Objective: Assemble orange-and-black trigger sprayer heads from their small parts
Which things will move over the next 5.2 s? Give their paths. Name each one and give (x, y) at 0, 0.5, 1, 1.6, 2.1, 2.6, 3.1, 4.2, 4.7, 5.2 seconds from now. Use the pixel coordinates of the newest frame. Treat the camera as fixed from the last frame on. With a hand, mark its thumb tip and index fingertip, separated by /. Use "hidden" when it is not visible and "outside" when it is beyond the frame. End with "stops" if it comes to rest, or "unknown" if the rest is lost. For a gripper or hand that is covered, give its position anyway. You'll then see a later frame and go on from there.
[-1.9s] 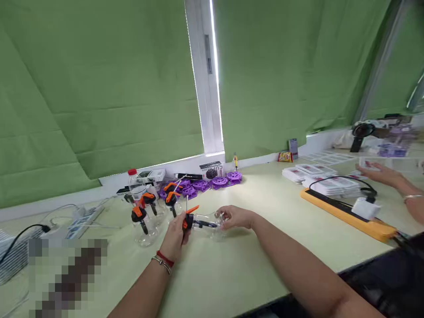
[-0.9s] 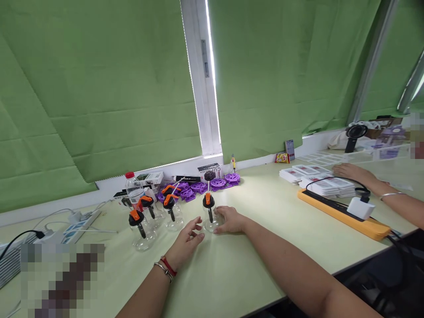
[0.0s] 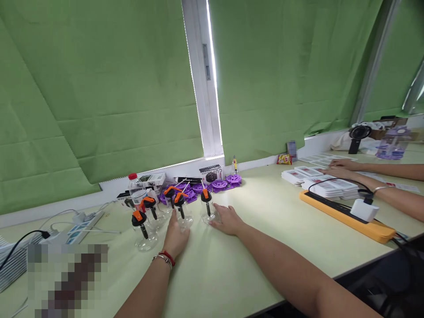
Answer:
clear bottle body: (184, 218) (192, 216) (192, 215) (195, 232) (191, 238) (196, 247) (187, 258) (181, 259) stops
black sprayer head with metal spout: (179, 201) (188, 198) (187, 198) (190, 214) (186, 218) (192, 219) (186, 227) (184, 231) stops
black pump tube: (182, 213) (190, 210) (190, 210) (193, 229) (194, 237) (195, 247) (186, 252) (180, 249) stops
orange trigger lever: (177, 197) (187, 194) (186, 195) (196, 207) (196, 210) (203, 216) (198, 227) (194, 228) stops
tiny metal nozzle tip: hidden hidden hidden hidden (214, 201) (218, 209) (213, 218) (212, 219) (211, 219) (213, 216)
left hand: (187, 228)/(175, 208) (194, 230)/(183, 208) (194, 230)/(183, 208) (204, 237)/(197, 215) (197, 231)/(194, 219) (200, 230)/(196, 230) (194, 221)/(192, 226) (191, 220)/(189, 229) (190, 220)/(188, 228) (187, 219)/(186, 226)
right hand: (210, 222)/(213, 204) (211, 220)/(214, 201) (210, 222)/(214, 204) (210, 233)/(204, 233) (210, 222)/(208, 212) (217, 203)/(220, 213) (211, 215)/(213, 220) (210, 221)/(213, 218) (208, 218)/(212, 220) (210, 218)/(214, 217)

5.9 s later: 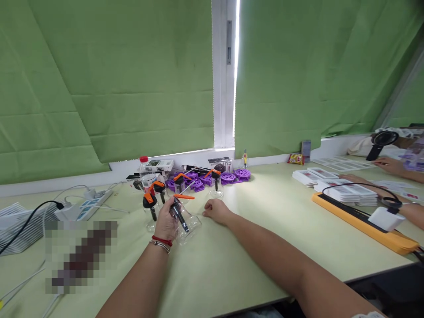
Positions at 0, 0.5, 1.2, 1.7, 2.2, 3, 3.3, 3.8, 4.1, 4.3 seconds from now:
clear bottle body: (187, 226) (215, 206) (213, 210) (212, 212) (215, 214) (252, 186) (255, 189) stops
black sprayer head with metal spout: (175, 206) (191, 209) (190, 214) (189, 213) (188, 217) (189, 213) (189, 213) (191, 215) (196, 201) (199, 199)
black pump tube: (184, 223) (212, 207) (210, 212) (209, 213) (202, 214) (207, 210) (208, 211) (209, 216) (210, 211) (210, 217)
orange trigger lever: (185, 197) (192, 197) (193, 197) (192, 196) (192, 200) (192, 195) (192, 197) (195, 199) (198, 198) (193, 204)
left hand: (174, 196)/(177, 200) (197, 205)/(195, 203) (192, 198)/(193, 211) (190, 198)/(191, 210) (188, 198)/(192, 215) (190, 199)/(189, 211) (190, 199)/(190, 210) (191, 199)/(191, 210) (202, 207)/(191, 197) (214, 221)/(197, 191)
right hand: (203, 213)/(206, 211) (227, 194)/(217, 209) (224, 207)/(217, 194) (220, 217)/(214, 197) (222, 226)/(209, 213) (249, 194)/(259, 186) (251, 201)/(262, 190) (214, 219)/(211, 212) (215, 213)/(213, 223) (212, 216)/(214, 229)

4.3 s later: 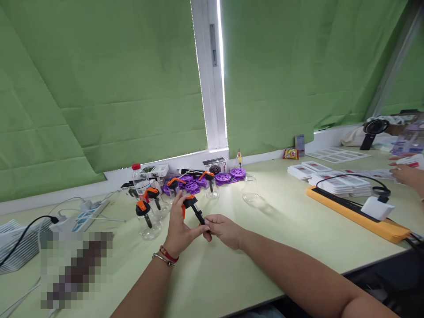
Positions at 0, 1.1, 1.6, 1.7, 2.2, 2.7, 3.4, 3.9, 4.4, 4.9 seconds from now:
black sprayer head with metal spout: (189, 203) (193, 214) (195, 218) (195, 217) (195, 217) (194, 217) (194, 216) (190, 219) (186, 218) (183, 218)
black pump tube: (201, 220) (203, 226) (203, 228) (203, 228) (202, 226) (202, 227) (202, 226) (198, 230) (198, 229) (215, 218)
left hand: (206, 224)/(188, 196) (211, 232)/(194, 211) (210, 233)/(197, 218) (210, 232)/(197, 219) (209, 229)/(196, 217) (209, 230)/(196, 216) (209, 231)/(195, 216) (206, 237)/(190, 213) (207, 236)/(194, 214) (206, 232)/(190, 216)
right hand: (203, 220)/(206, 232) (201, 225)/(204, 235) (207, 225)/(199, 225) (208, 225)/(199, 224) (209, 225)/(198, 224) (210, 224)/(200, 223) (211, 223)/(202, 221) (212, 230)/(206, 233) (204, 229)/(205, 233) (220, 222)/(218, 221)

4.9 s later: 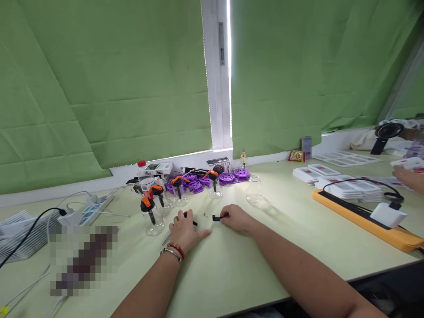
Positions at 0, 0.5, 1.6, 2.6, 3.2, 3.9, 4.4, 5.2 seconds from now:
black sprayer head with metal spout: (186, 216) (185, 217) (185, 217) (185, 217) (185, 217) (185, 217) (186, 215) (195, 214)
orange trigger lever: hidden (180, 228) (180, 228) (180, 228) (180, 228) (180, 228) (186, 221) (197, 209)
small metal spring: hidden hidden (215, 225) (224, 206) hidden hidden hidden (229, 211)
left hand: (209, 231)/(192, 214) (214, 230)/(215, 221) (211, 227)/(213, 227) (210, 229)/(212, 224) (210, 230)/(212, 225) (210, 229)/(212, 224) (186, 209)/(186, 206) (193, 217)/(197, 211)
right hand: (223, 221)/(221, 220) (225, 217)/(225, 221) (226, 216)/(227, 220) (224, 207)/(219, 203) (224, 207)/(223, 204) (228, 204)/(226, 201) (228, 209)/(226, 209) (226, 200)/(227, 206)

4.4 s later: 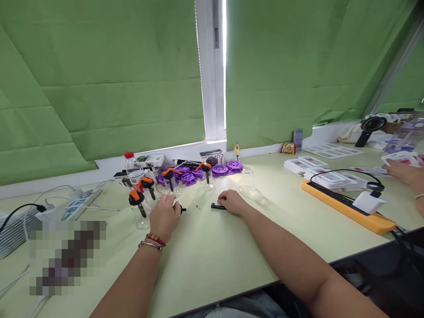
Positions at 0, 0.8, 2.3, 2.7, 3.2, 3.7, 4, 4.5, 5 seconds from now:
black sprayer head with metal spout: (178, 208) (187, 207) (197, 227) (193, 228) (173, 203) (170, 202) (178, 202) (167, 206) (164, 210)
orange trigger lever: (178, 214) (188, 202) (189, 223) (186, 224) (169, 216) (169, 215) (175, 225) (186, 232) (186, 239)
thin metal pin: hidden hidden (202, 220) (203, 217) (190, 220) (185, 211) stops
left hand: (177, 202)/(177, 199) (185, 210)/(189, 204) (198, 231)/(205, 224) (191, 235)/(199, 226) (177, 201)/(176, 203) (173, 199)/(173, 202) (180, 201)/(184, 201) (174, 206)/(170, 202) (163, 212)/(162, 209)
right hand: (220, 201)/(218, 201) (218, 192)/(219, 197) (201, 220)/(207, 225) (206, 211)/(206, 214) (196, 227)/(194, 226) (188, 218)/(189, 221) (177, 209)/(181, 213) (180, 219)/(189, 223) (179, 226)/(188, 227)

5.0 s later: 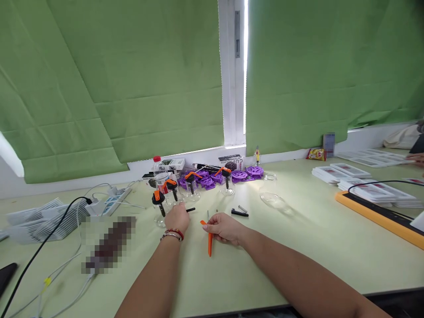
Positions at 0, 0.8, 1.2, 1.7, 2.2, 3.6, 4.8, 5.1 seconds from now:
clear spray bottle with orange-and-black head: (227, 182) (227, 182) (227, 182) (227, 182) (228, 181) (216, 221) stops
black sprayer head with metal spout: (187, 210) (173, 213) stops
orange trigger lever: (209, 240) (210, 241) (199, 227) (199, 228) hidden hidden hidden hidden
left hand: (185, 213)/(184, 210) (214, 216)/(209, 221) (203, 208)/(199, 213) (194, 211)/(196, 211) (203, 216)/(198, 215) (203, 204)/(202, 204) (195, 208)/(198, 217) (194, 208)/(198, 216)
right hand: (201, 227)/(210, 229) (202, 228)/(208, 229) (204, 234)/(204, 235) (221, 193)/(223, 183) (223, 190)/(232, 180) (228, 206)/(223, 213) (227, 229)/(222, 208) (230, 220)/(224, 206)

